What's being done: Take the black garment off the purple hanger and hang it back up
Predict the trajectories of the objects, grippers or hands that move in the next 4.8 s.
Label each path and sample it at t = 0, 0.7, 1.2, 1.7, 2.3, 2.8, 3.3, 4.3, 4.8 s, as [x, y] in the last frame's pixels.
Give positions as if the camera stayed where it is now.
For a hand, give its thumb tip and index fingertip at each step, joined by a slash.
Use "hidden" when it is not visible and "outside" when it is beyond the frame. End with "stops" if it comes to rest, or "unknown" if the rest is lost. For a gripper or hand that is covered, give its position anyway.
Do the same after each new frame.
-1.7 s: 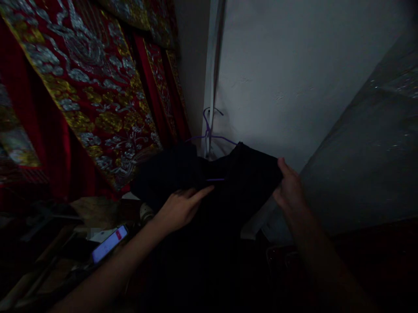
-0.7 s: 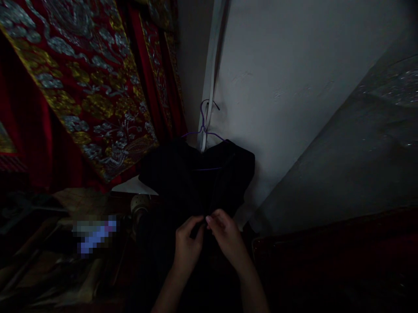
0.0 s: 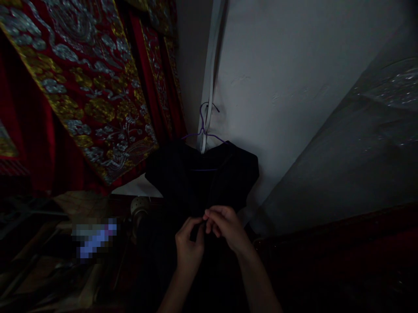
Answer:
black garment: [201, 217] [196, 211] [201, 214] [184, 224] [200, 258] [205, 252] [188, 233] [197, 213] [207, 216]
left hand: [202, 224]/[207, 223] [208, 222]/[212, 219] [201, 158]/[204, 160] unknown
right hand: [204, 207]/[204, 218] [208, 157]/[206, 165] [205, 163]/[206, 172] [196, 210]/[199, 219] [196, 229]/[198, 209] [215, 213]/[213, 210] [216, 164]/[212, 167] [243, 159]/[250, 145] unknown

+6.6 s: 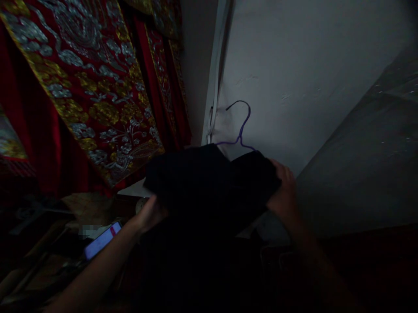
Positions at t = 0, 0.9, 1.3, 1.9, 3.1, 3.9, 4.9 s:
black garment: [206, 217] [192, 215] [196, 223] [198, 219] [206, 225] [202, 237] [215, 255]
purple wire hanger: [238, 148] [213, 144] stops
right hand: [259, 180]/[263, 159] [197, 212]/[194, 216] [203, 225]/[204, 237] [204, 221]/[202, 237] [216, 161]/[213, 172] [214, 218]/[212, 231] [238, 195]/[238, 194]

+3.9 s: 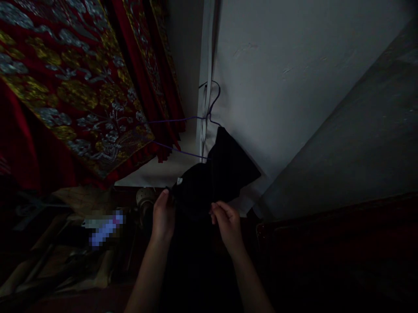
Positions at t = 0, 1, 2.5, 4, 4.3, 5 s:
black garment: [201, 222] [214, 237] [198, 219] [211, 205] [211, 205] [222, 226]
left hand: [170, 187]/[172, 188] [212, 221]/[209, 227] [156, 171]/[151, 180] [174, 138]/[174, 132] [163, 142]/[168, 139] [179, 134]/[196, 127]
right hand: [212, 203]/[210, 215] [236, 179]/[236, 178] [238, 155]/[248, 167] unknown

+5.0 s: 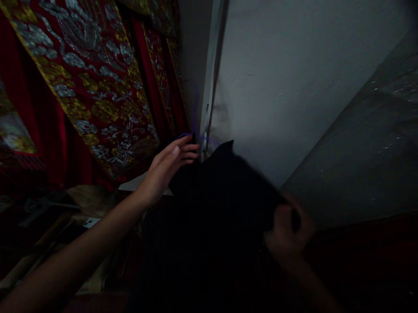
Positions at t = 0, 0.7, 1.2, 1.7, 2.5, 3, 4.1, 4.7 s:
black garment: [212, 226] [178, 239] [196, 205] [202, 211] [200, 213] [201, 215] [198, 217] [196, 213]
purple wire hanger: [197, 139] [162, 187] [187, 134] [205, 140] [201, 141] stops
left hand: [181, 145]/[196, 140] [169, 193]/[176, 191] [163, 146]/[164, 134] [199, 206]/[211, 193] [201, 218]/[196, 203] [200, 227]/[202, 221] [201, 226]/[206, 225] [201, 212]/[206, 205]
right hand: [268, 198]/[260, 188] [233, 176]/[230, 171] [264, 130]/[258, 134] [268, 166]/[262, 165] [212, 215]/[211, 216] [206, 211]/[206, 224] [209, 205]/[207, 213] [208, 154]/[206, 161]

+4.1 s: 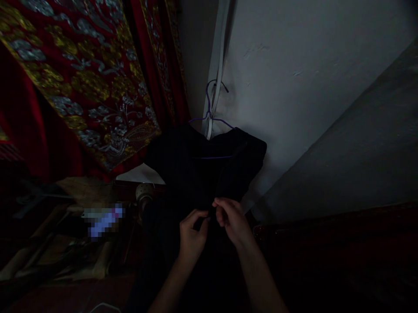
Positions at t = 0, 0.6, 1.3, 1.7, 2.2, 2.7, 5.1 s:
black garment: [202, 209] [201, 205] [195, 203] [186, 210] [189, 235] [209, 233] [192, 212]
left hand: [206, 217]/[210, 216] [205, 203]/[210, 196] [175, 129]/[174, 129] [159, 176]/[158, 179] [198, 182]/[201, 182] [211, 211]/[219, 204] [165, 152]/[159, 153]
right hand: [215, 196]/[213, 205] [216, 141]/[213, 150] [207, 165]/[208, 172] [204, 186]/[206, 194] [191, 190]/[186, 187] [229, 178]/[231, 177] [225, 158]/[232, 169]

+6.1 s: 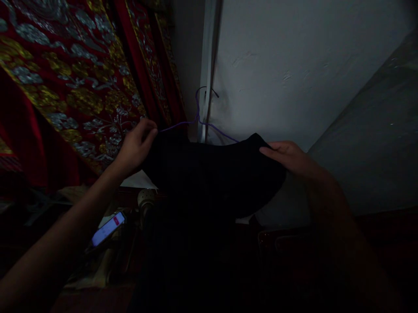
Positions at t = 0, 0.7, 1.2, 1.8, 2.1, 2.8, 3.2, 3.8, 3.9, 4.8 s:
black garment: [206, 213] [201, 211] [184, 234] [188, 224] [202, 195] [185, 208] [192, 209] [197, 210] stops
purple wire hanger: [199, 133] [199, 133] [153, 160] [208, 154] [226, 115] [209, 131] stops
left hand: [157, 132]/[159, 130] [162, 140]/[165, 139] [161, 135]/[163, 145] [177, 162]/[185, 158] [165, 175]/[176, 174] [166, 192]/[165, 190] [191, 217]/[190, 208] [200, 215]/[199, 220] stops

